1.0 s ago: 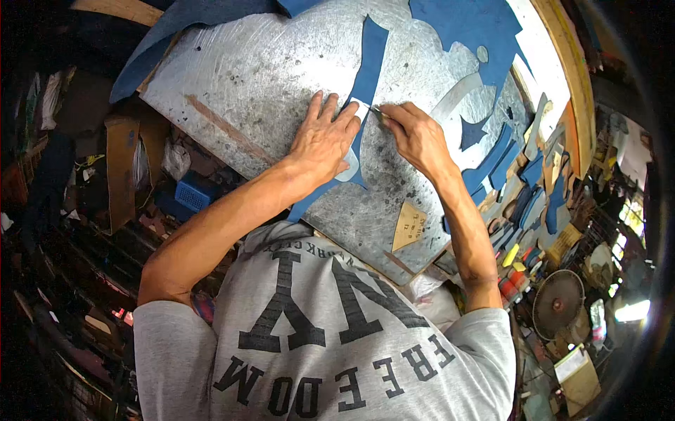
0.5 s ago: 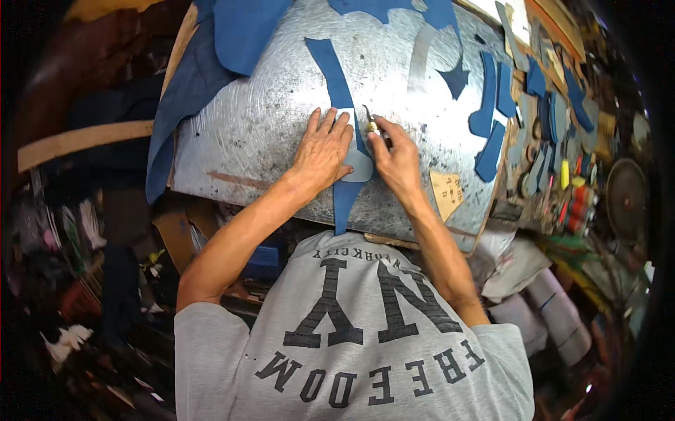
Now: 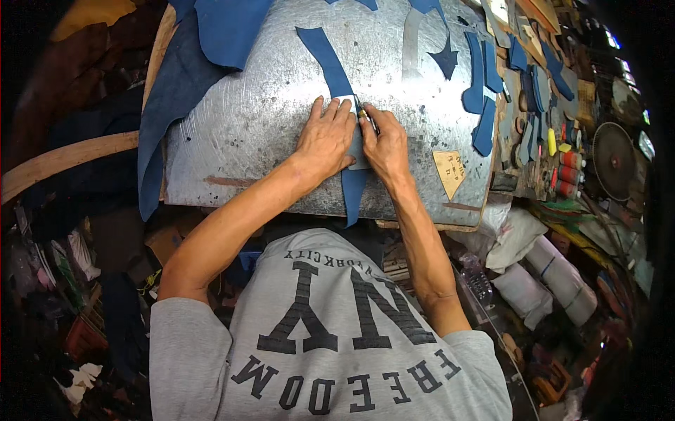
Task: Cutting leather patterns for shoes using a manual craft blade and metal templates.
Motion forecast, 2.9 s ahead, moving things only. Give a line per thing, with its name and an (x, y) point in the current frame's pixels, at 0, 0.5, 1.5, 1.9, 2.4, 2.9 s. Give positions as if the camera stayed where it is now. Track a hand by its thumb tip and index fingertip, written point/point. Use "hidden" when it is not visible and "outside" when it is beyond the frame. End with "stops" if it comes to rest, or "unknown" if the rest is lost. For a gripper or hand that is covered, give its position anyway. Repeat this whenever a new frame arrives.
metal craft knife: (367, 115) (365, 114) (372, 151) (379, 146) (388, 157) (381, 170)
right hand: (365, 120)/(367, 105) (365, 118)/(367, 104) (373, 156)/(375, 146) (386, 153)/(381, 141) (396, 162)/(390, 150) (383, 177)/(385, 162)

